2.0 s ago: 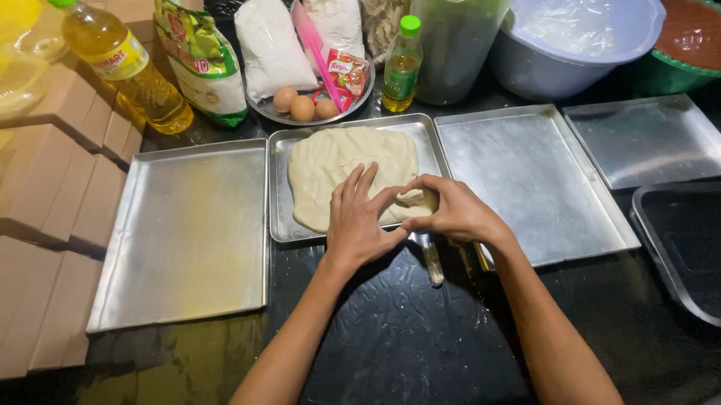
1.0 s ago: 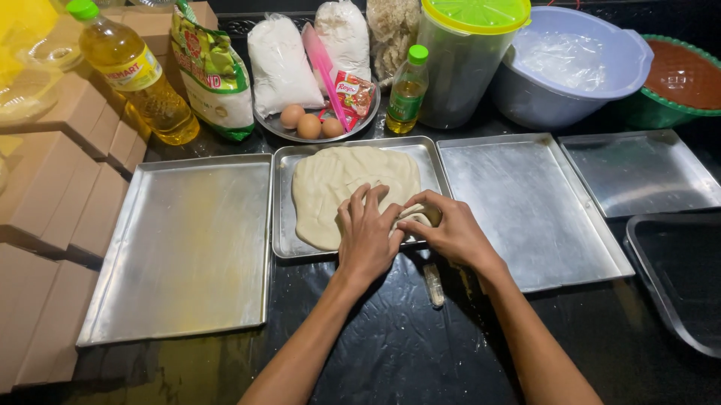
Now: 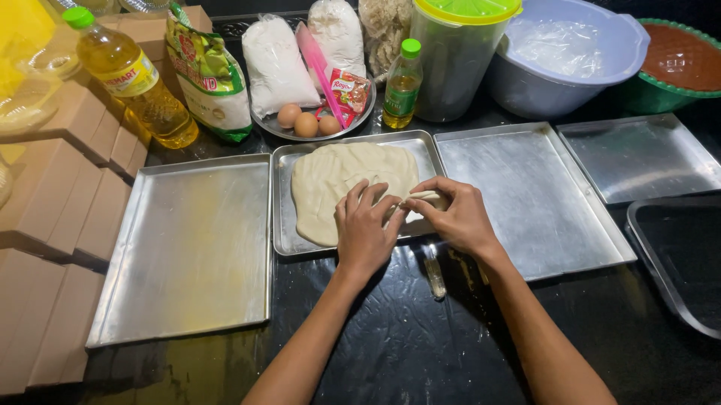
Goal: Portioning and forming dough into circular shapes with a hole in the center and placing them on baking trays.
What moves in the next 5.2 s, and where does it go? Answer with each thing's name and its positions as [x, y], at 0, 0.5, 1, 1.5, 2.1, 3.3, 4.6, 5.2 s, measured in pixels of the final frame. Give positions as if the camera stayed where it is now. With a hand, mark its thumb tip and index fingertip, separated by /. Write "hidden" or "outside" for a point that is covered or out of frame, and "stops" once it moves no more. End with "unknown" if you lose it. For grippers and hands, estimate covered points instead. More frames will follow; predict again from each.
small piece of dough: [426, 200] [426, 191] [429, 191] [430, 199] hidden [393, 214] [360, 227] [367, 227]
left hand: [403, 213]/[398, 203] [402, 213]/[395, 206] [400, 213]/[396, 205] [398, 214]/[397, 203] [398, 216]/[399, 198] [358, 203]/[366, 198] [366, 209]/[378, 229] [380, 221]/[389, 226]
right hand: [410, 202]/[414, 193] [408, 194]/[409, 186] [413, 186]/[404, 196] [415, 195]/[403, 186] [428, 180]/[429, 219] [375, 234]/[372, 195] [395, 232]/[394, 208] [402, 217]/[401, 210]

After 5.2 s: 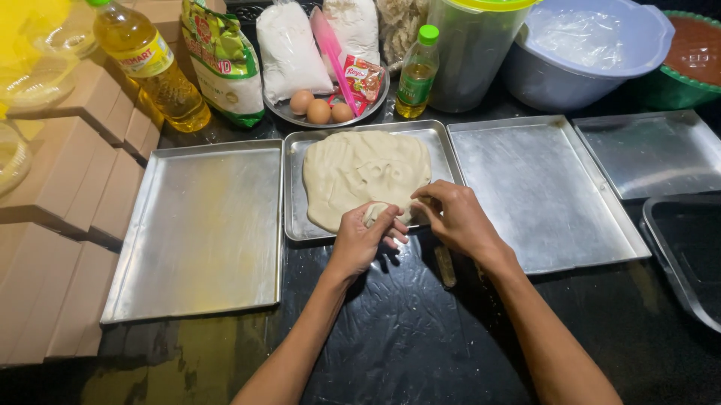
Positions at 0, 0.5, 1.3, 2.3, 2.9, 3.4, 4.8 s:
left hand: [394, 208]/[402, 214] [383, 200]/[395, 203] [393, 209]/[405, 211] [404, 215]/[414, 217] [368, 192]/[378, 231] [403, 218]/[407, 199] [372, 193]/[396, 187]
right hand: [416, 205]/[415, 198] [424, 188]/[423, 180] [397, 227]/[404, 200] [427, 180]/[415, 191] [414, 186]/[407, 197] [425, 180]/[415, 189] [400, 202]/[401, 202]

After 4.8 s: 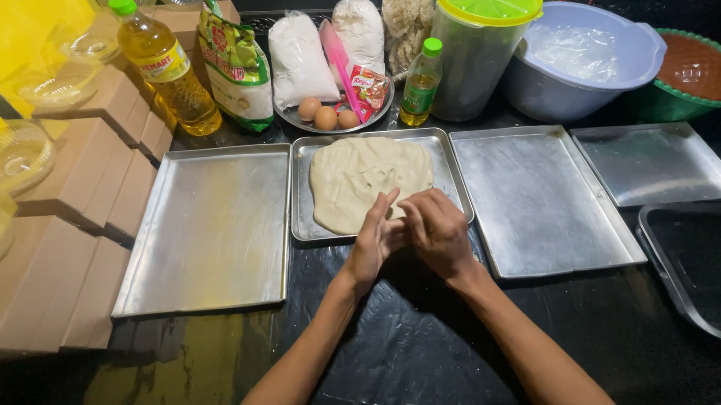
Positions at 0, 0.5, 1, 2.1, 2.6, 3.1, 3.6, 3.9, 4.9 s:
small piece of dough: hidden hidden [402, 220] [407, 214] [413, 220] [449, 189] [440, 208] stops
left hand: [378, 196]/[400, 191] [358, 192]/[381, 188] [349, 191]/[375, 186] [355, 192]/[384, 192] [356, 194]/[383, 193] [363, 194]/[391, 199] [370, 197]/[394, 205] [374, 200]/[395, 208] [375, 203]/[394, 208]
right hand: [405, 204]/[406, 205] [407, 204]/[407, 217] [383, 225]/[376, 215] [392, 211]/[379, 219] [393, 214]/[378, 214] [423, 194]/[424, 173] [417, 213]/[426, 206] [417, 214]/[422, 207] [424, 203]/[421, 196]

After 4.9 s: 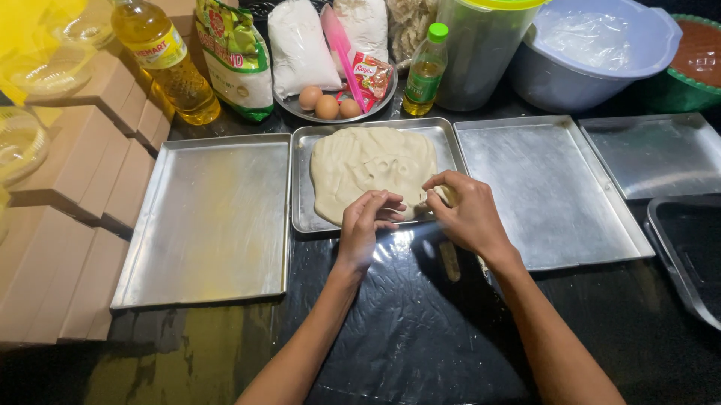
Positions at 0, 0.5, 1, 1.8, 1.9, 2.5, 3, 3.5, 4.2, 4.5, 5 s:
small piece of dough: [444, 196] [426, 207] [414, 212] [417, 209] [417, 211] [414, 215] [412, 219] hidden hidden hidden hidden
left hand: [381, 194]/[399, 199] [374, 192]/[392, 197] [362, 187]/[378, 192] [363, 189]/[376, 192] [363, 189]/[375, 191] [360, 188]/[374, 193] [355, 187]/[379, 191] [363, 186]/[396, 188] [388, 196]/[432, 194] [407, 204]/[424, 204] [404, 194]/[417, 203]
right hand: [431, 194]/[428, 187] [402, 210]/[405, 194] [405, 208]/[389, 200] [404, 201]/[390, 200] [391, 226]/[388, 201] [389, 222]/[377, 217] [401, 200]/[384, 205] [405, 204]/[392, 226] [390, 223]/[388, 174] [399, 208]/[410, 167] [439, 185]/[428, 173]

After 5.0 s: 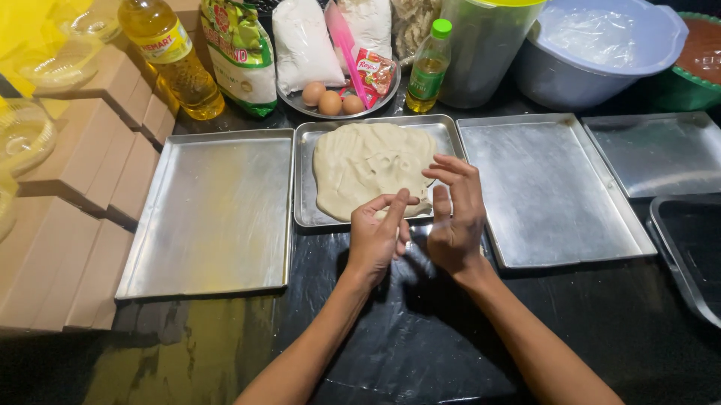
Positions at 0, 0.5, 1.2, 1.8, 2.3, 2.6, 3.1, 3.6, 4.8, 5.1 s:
small piece of dough: hidden [387, 220] hidden hidden hidden hidden hidden [397, 233] [387, 231] [384, 230]
left hand: [406, 194]/[418, 203] [375, 187]/[396, 208] [357, 179]/[392, 179] [372, 190]/[441, 204] [332, 179]/[395, 173] [381, 195]/[452, 212] [315, 179]/[376, 158] [361, 192]/[415, 182] [383, 200]/[439, 208] [343, 182]/[387, 159]
right hand: [440, 185]/[429, 172] [401, 215]/[395, 190] [403, 203]/[396, 205] [400, 206]/[395, 164] [345, 280]/[357, 201] [390, 233]/[392, 173] [348, 278]/[355, 197] [396, 212]/[410, 158] [412, 217]/[417, 156] [378, 228]/[393, 169]

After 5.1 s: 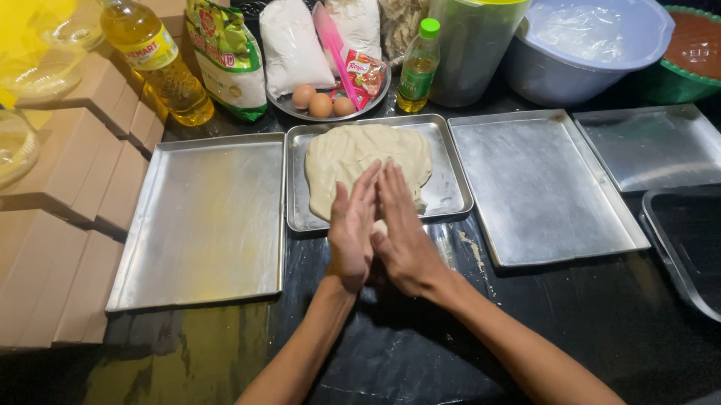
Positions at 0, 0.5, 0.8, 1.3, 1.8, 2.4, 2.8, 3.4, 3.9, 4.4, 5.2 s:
small piece of dough: [379, 232] [412, 239] [414, 236] [416, 229] [405, 222] [394, 216] [388, 226] [397, 233] [395, 235] [393, 239] [399, 239]
left hand: [336, 184]/[380, 159] [384, 202]/[428, 205] [311, 187]/[349, 162] [385, 199]/[432, 194] [369, 192]/[419, 190] [395, 216]/[391, 191] [392, 220]/[379, 186] [397, 222]/[382, 188] [409, 241]/[382, 193] [398, 230]/[381, 193] [410, 248]/[385, 198]
right hand: [372, 229]/[386, 169] [419, 207]/[425, 150] [347, 269]/[354, 196] [432, 196]/[441, 139] [391, 241]/[390, 168] [417, 202]/[405, 176] [387, 247]/[369, 208] [390, 255]/[381, 201] [390, 255]/[380, 211] [389, 260]/[375, 216] [389, 256]/[381, 228]

